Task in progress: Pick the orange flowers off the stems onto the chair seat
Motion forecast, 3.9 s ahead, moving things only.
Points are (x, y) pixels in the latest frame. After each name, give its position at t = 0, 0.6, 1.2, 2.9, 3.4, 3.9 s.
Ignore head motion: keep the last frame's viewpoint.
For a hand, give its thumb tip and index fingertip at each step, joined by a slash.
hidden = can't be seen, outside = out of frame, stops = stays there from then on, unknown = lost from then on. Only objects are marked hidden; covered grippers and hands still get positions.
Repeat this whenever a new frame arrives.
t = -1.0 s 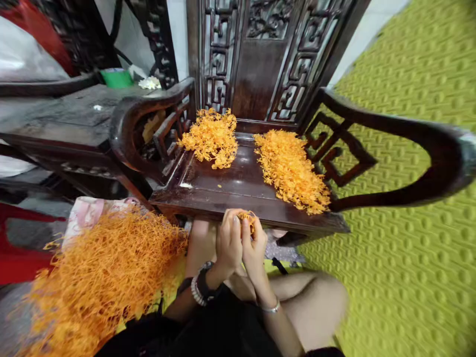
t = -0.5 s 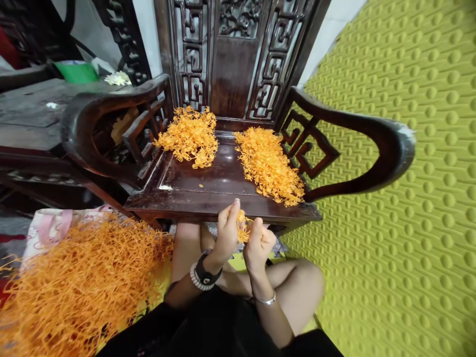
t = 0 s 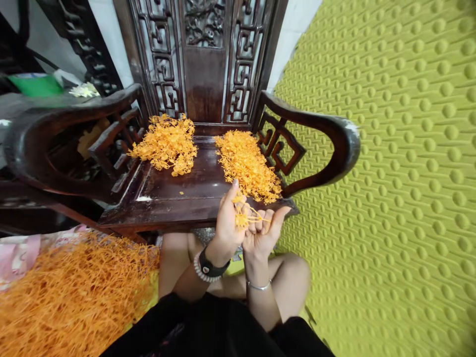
small orange flower sprig: (248, 217) (274, 165) (260, 180) outside outside (301, 262)
left hand: (234, 179)/(233, 196) (227, 158)/(230, 177) (229, 168)/(237, 178) (242, 241)/(244, 239) (269, 268)/(267, 262) (269, 163)/(270, 152)
right hand: (286, 203)/(266, 228) (276, 149)/(276, 166) (271, 162)/(260, 187) outside outside (314, 254)/(304, 265)

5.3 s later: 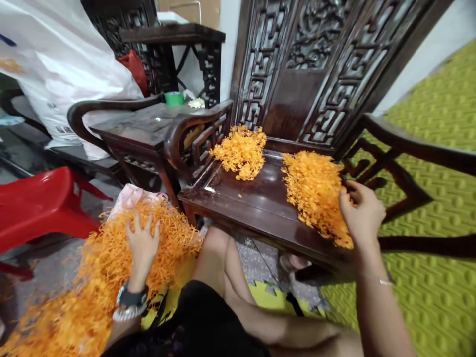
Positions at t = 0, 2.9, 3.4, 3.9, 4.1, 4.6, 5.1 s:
bunch of orange flower stems: hidden outside (264, 315) (251, 289) (274, 288) (304, 268) (289, 297)
right hand: (339, 188)/(338, 182) (328, 345)/(314, 322) (268, 291)/(264, 266) (269, 289)/(256, 263) (301, 281)/(298, 260) (327, 272)/(328, 257) (299, 270)/(294, 267)

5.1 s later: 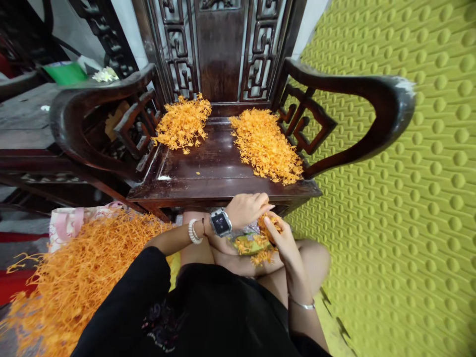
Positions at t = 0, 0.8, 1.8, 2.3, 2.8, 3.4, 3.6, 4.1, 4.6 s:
bunch of orange flower stems: (262, 241) (277, 260) (289, 244) (287, 253) (305, 295) (277, 241) (277, 232) (282, 253) (268, 265)
left hand: (270, 205)/(262, 205) (294, 181)/(280, 194) (289, 205)/(280, 219) (278, 204)/(261, 231) unknown
right hand: (263, 217)/(261, 215) (294, 235)/(284, 251) (299, 226)/(282, 235) (298, 231)/(297, 254) (348, 227)/(290, 234) (271, 220)/(276, 244) (269, 215)/(275, 234) (278, 214)/(279, 255) (279, 242)/(275, 265)

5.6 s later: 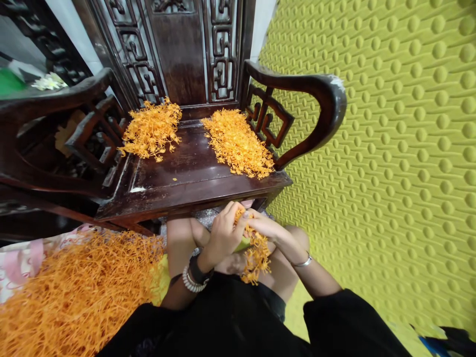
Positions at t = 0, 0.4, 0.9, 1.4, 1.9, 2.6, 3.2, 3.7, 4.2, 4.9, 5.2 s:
bunch of orange flower stems: (254, 250) (254, 249) (274, 237) (276, 226) (276, 232) (263, 232) (250, 261) (244, 248) (255, 239) (267, 230) (274, 220)
left hand: (246, 212)/(246, 218) (242, 200)/(236, 216) (226, 145)/(221, 168) (257, 139)/(243, 128) (256, 127)/(244, 130) (276, 207)/(272, 205) (262, 211)/(247, 227) (223, 167)/(233, 196) (237, 105)/(238, 125) (300, 172)/(299, 166) (294, 201)/(276, 212)
right hand: (234, 220)/(246, 233) (230, 222)/(244, 239) (313, 197)/(290, 218) (302, 208)/(286, 194) (304, 205)/(288, 199) (278, 200)/(271, 205) (275, 205)/(270, 226) (300, 217)/(271, 227) unknown

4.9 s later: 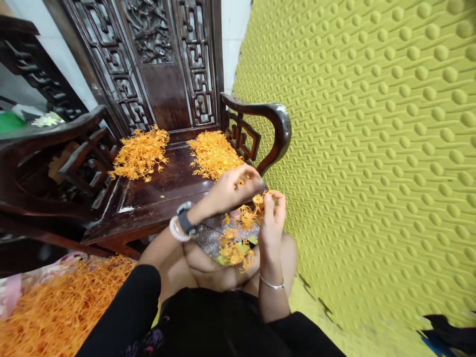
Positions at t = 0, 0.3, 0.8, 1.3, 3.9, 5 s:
bunch of orange flower stems: (242, 230) (245, 220) (240, 238) (245, 221) (210, 247) (232, 239)
left hand: (258, 177)/(260, 173) (258, 201)/(248, 213) (250, 153)/(244, 177) (230, 156)/(232, 157) (193, 216)/(195, 230) (233, 227)/(231, 238)
right hand: (269, 194)/(266, 198) (260, 202)/(260, 206) (277, 219)/(277, 224) (278, 208)/(280, 210) (245, 221)/(241, 205) (232, 231)/(235, 203)

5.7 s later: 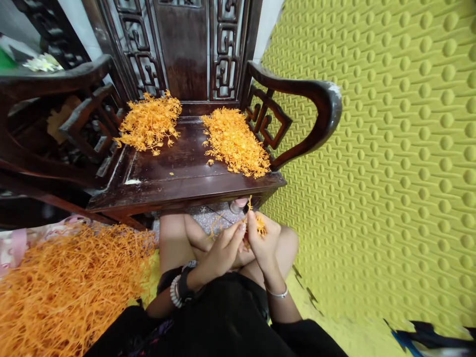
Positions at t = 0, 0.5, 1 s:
bunch of orange flower stems: (253, 226) (244, 258) (219, 223)
right hand: (248, 212)/(253, 231) (267, 222)/(271, 243) (275, 132)/(273, 150)

